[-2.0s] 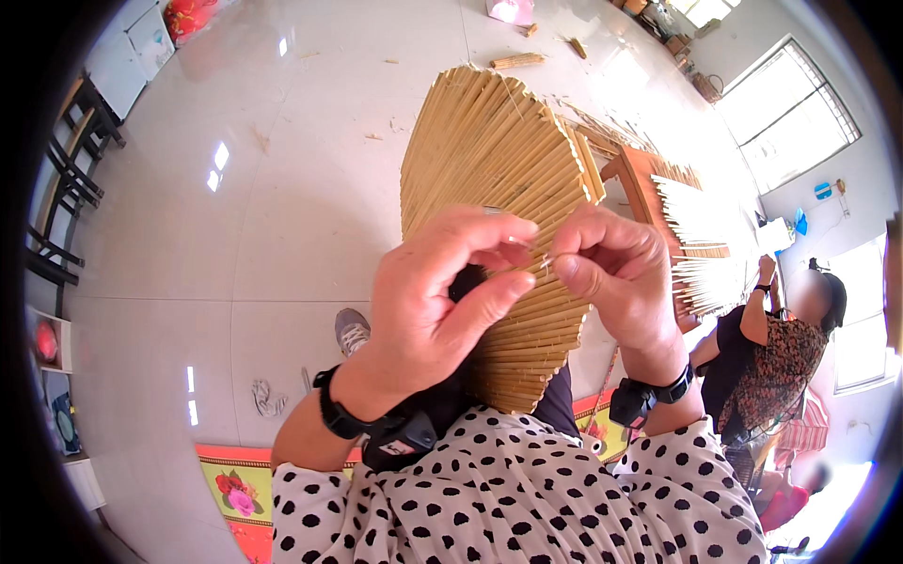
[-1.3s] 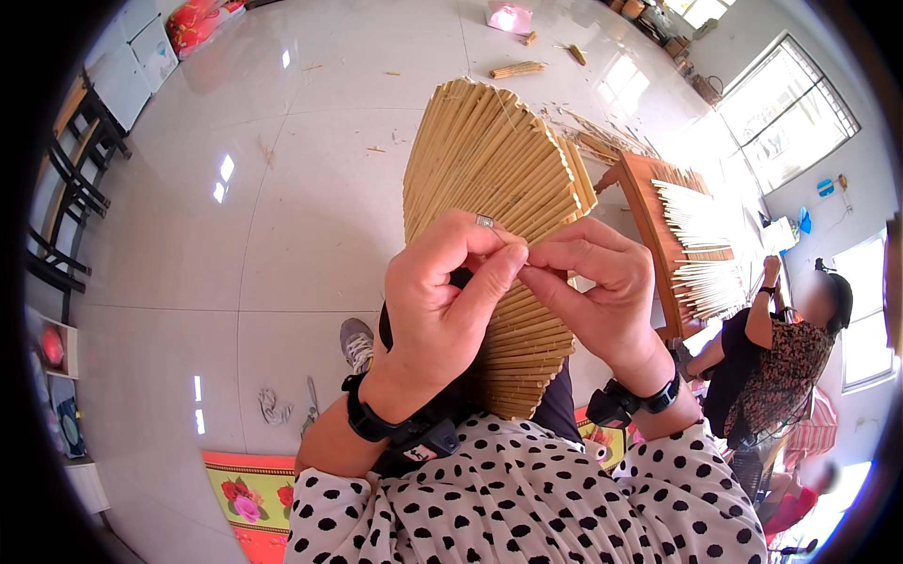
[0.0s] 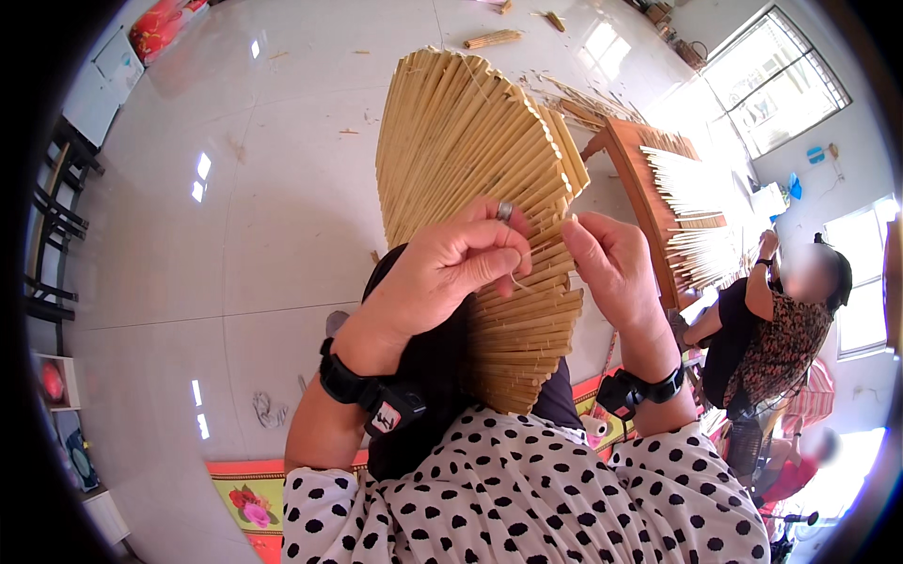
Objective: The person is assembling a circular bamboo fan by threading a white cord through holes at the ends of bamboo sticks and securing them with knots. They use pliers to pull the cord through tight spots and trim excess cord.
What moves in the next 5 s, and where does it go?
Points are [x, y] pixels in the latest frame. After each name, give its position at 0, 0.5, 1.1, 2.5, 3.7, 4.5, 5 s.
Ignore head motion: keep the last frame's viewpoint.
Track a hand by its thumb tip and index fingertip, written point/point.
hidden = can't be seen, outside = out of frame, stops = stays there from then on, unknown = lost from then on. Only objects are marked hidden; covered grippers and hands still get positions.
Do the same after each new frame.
round bamboo stick fan: [483, 204] [480, 203] [481, 201] [474, 211] [476, 211] [479, 211] [471, 220]
needle with white cord: [519, 279] [509, 267] [504, 246] [512, 249] [513, 250] [511, 251] [463, 262]
left hand: [518, 253]/[525, 265] [517, 229]/[526, 257] [502, 233]/[515, 227] [482, 268]/[491, 253] [478, 275]/[490, 257] [472, 267]/[478, 261] [419, 277]/[443, 262]
right hand: [564, 224]/[563, 246] [559, 234]/[569, 254] [562, 234]/[563, 248] [551, 287]/[558, 233] [554, 285]/[559, 234] [540, 288]/[551, 231] [523, 278]/[506, 238]

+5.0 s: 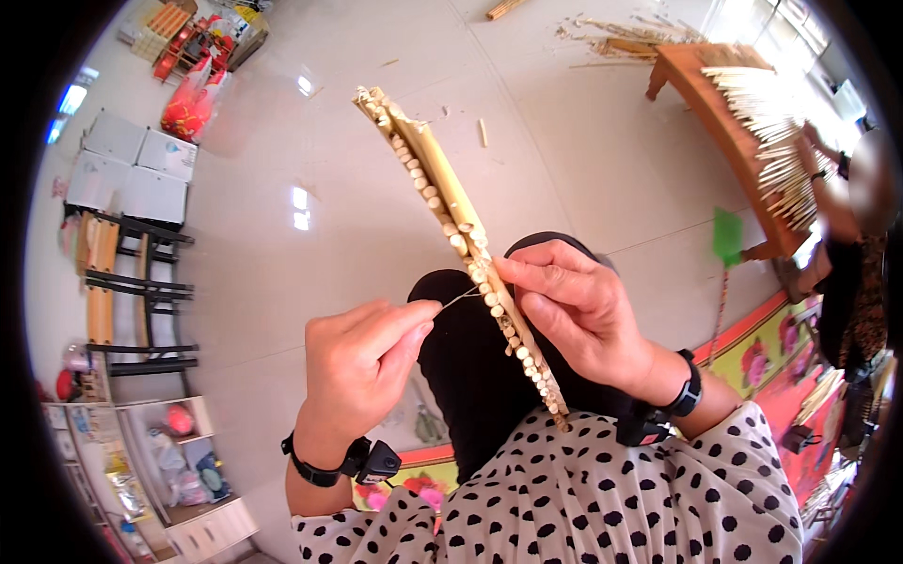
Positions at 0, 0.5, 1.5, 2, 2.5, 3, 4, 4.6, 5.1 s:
round bamboo stick fan: [468, 247] [458, 248] [440, 248] [443, 252] [430, 267] [426, 262] [418, 251] [435, 263] [435, 263]
needle with white cord: [460, 298] [403, 335] [402, 342] [414, 330] [428, 322] [431, 313] [445, 301] [438, 344] [386, 358]
left hand: [420, 321]/[433, 307] [384, 349]/[393, 331] [385, 350]/[394, 332] [398, 345]/[403, 334] [401, 344]/[401, 339] [407, 334]/[398, 334] [434, 331]/[427, 328] [405, 299]/[413, 306] [357, 351]/[383, 347]
right hand: [527, 301]/[499, 263] [470, 320]/[450, 265] [465, 330]/[436, 269] [474, 322]/[445, 268] [494, 355]/[464, 268] [450, 326]/[481, 260] [472, 301]/[499, 235] [501, 293]/[532, 236] [457, 346]/[415, 323]

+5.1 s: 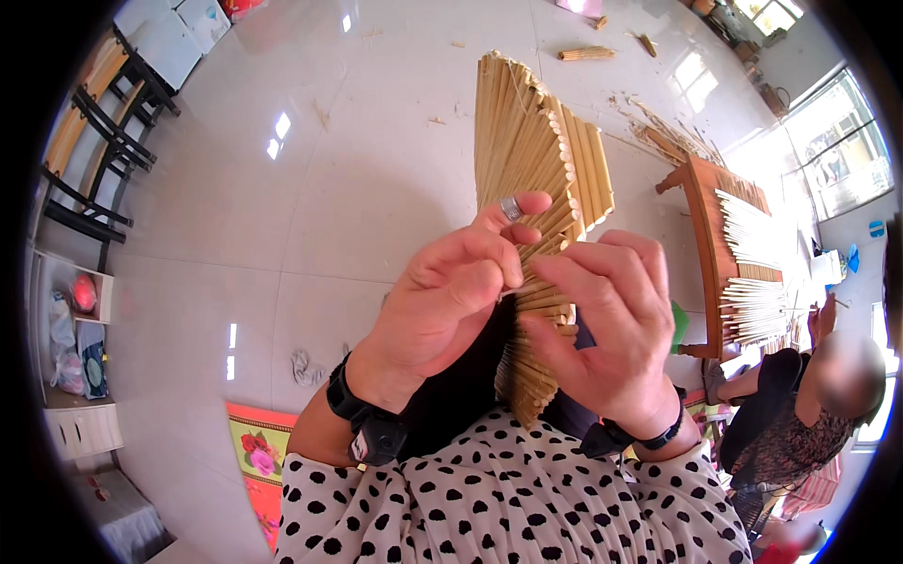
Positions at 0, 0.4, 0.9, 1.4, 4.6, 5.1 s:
round bamboo stick fan: [538, 233] [538, 233] [538, 233] [538, 233] [569, 224] [528, 194]
needle with white cord: [515, 292] [536, 310] [548, 330] [565, 316] hidden [494, 254]
left hand: [489, 273]/[505, 282] [519, 288]/[530, 282] [492, 294]/[504, 280] [526, 289]/[530, 276] [471, 216]/[483, 204] [455, 227]/[466, 214]
right hand: [540, 311]/[547, 271] [560, 311]/[570, 300] [581, 332]/[596, 333] [597, 316]/[611, 314] [557, 318]/[554, 216] [524, 338]/[562, 238]

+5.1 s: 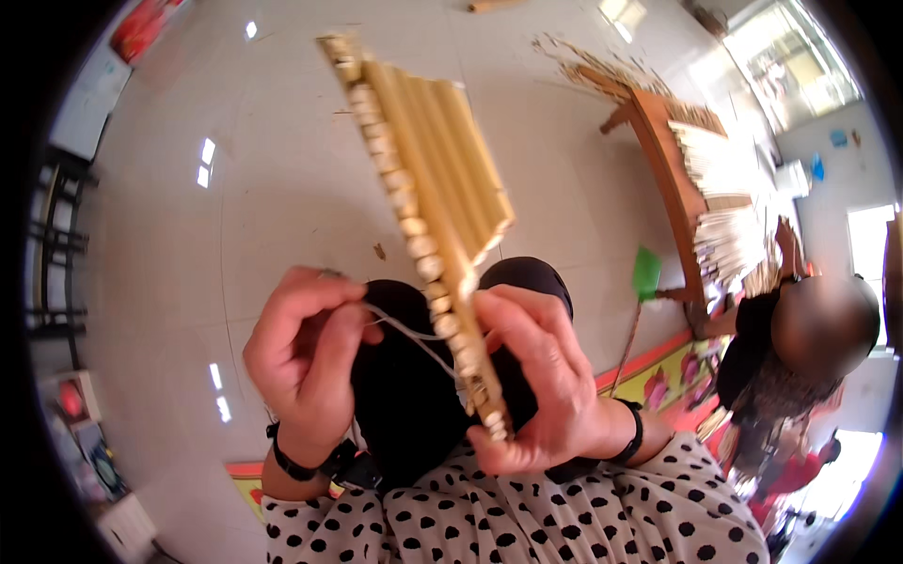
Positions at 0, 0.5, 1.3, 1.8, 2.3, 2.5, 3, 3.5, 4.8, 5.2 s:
round bamboo stick fan: [430, 226] [437, 264] [436, 258] [436, 256] [440, 258] [439, 258] [439, 258] [431, 259] [446, 259] [453, 253]
needle with white cord: [402, 330] [432, 362] [440, 358] [459, 332] [476, 331] [475, 331] [481, 336] [480, 336] [367, 357] [362, 354]
left hand: [344, 307]/[348, 292] [406, 333]/[399, 334] [405, 352]/[407, 348] [424, 344]/[427, 338] [433, 351]/[436, 340] [432, 353]/[434, 342] [430, 354]/[436, 343] [417, 366]/[432, 345] [343, 365]/[361, 353] [344, 358]/[354, 347]
right hand: [465, 429]/[487, 294] [516, 406]/[536, 277] [525, 406]/[540, 269] [539, 254]/[553, 273] [554, 276]/[568, 293] [556, 280]/[567, 293] [551, 283]/[562, 292] [541, 290]/[560, 309] [461, 371]/[453, 296] [465, 366]/[453, 277]

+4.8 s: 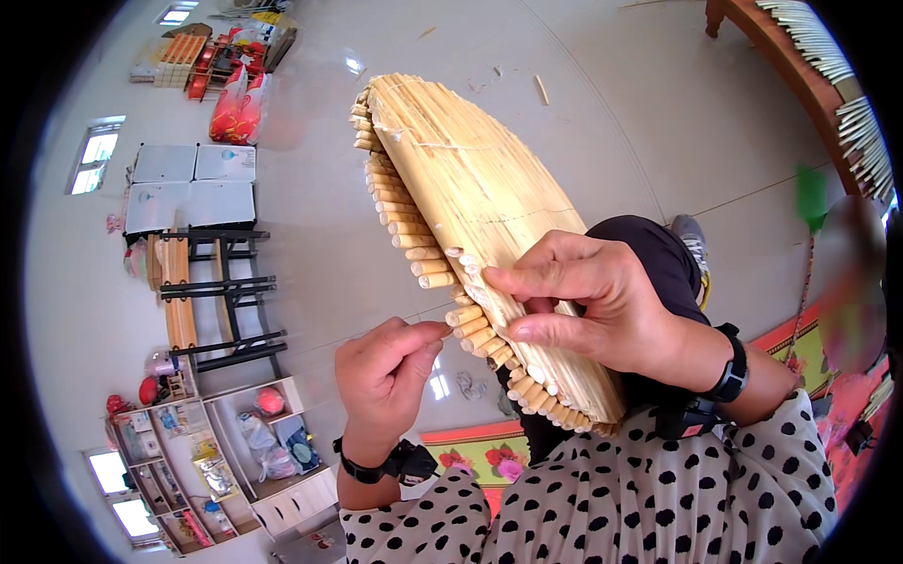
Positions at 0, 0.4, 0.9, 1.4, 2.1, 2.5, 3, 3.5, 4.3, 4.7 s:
round bamboo stick fan: [487, 247] [488, 241] [485, 243] [485, 239] [491, 234] [491, 240] [495, 238] [500, 242] [505, 247] [518, 264]
left hand: [435, 337]/[442, 328] [437, 332]/[439, 324] [440, 335]/[442, 327] [443, 330]/[446, 322] [438, 324]/[443, 322] [439, 336]/[437, 332] [435, 328]/[440, 327] [447, 317]/[445, 314] [456, 324]/[423, 283] [590, 352]/[514, 295]
right hand: [512, 339]/[488, 279] [512, 336]/[477, 264] [512, 334]/[469, 257] [516, 342]/[469, 262] [517, 335]/[473, 257] [514, 340]/[469, 265] [512, 339]/[467, 263] [509, 335]/[470, 263] [536, 304]/[487, 259] [573, 258]/[511, 258]

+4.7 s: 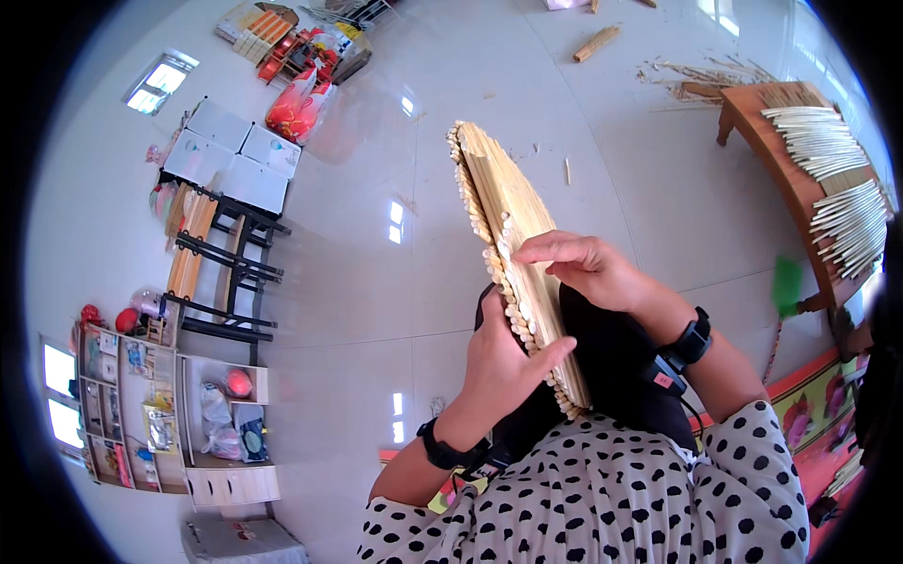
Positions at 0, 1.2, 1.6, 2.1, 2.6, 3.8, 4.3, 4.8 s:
round bamboo stick fan: [519, 265] [534, 258] [504, 286] [501, 305] [498, 293] [480, 272] [483, 289] [485, 294]
dark metal pliers: hidden hidden hidden hidden [440, 435] [527, 419] [412, 352] [482, 285]
left hand: [558, 339]/[511, 289] [447, 227]/[451, 201] [432, 204]/[450, 175] [440, 217]/[461, 192] [441, 210]/[457, 187] [526, 427]/[526, 424] [411, 357]/[421, 350] [482, 328]/[490, 326]
right hand: [557, 273]/[516, 256] [535, 215]/[528, 188] [523, 233]/[548, 218] [515, 267]/[529, 234] [503, 243]/[533, 231] [499, 223]/[527, 212] [502, 240]/[533, 228] [505, 243]/[533, 229]

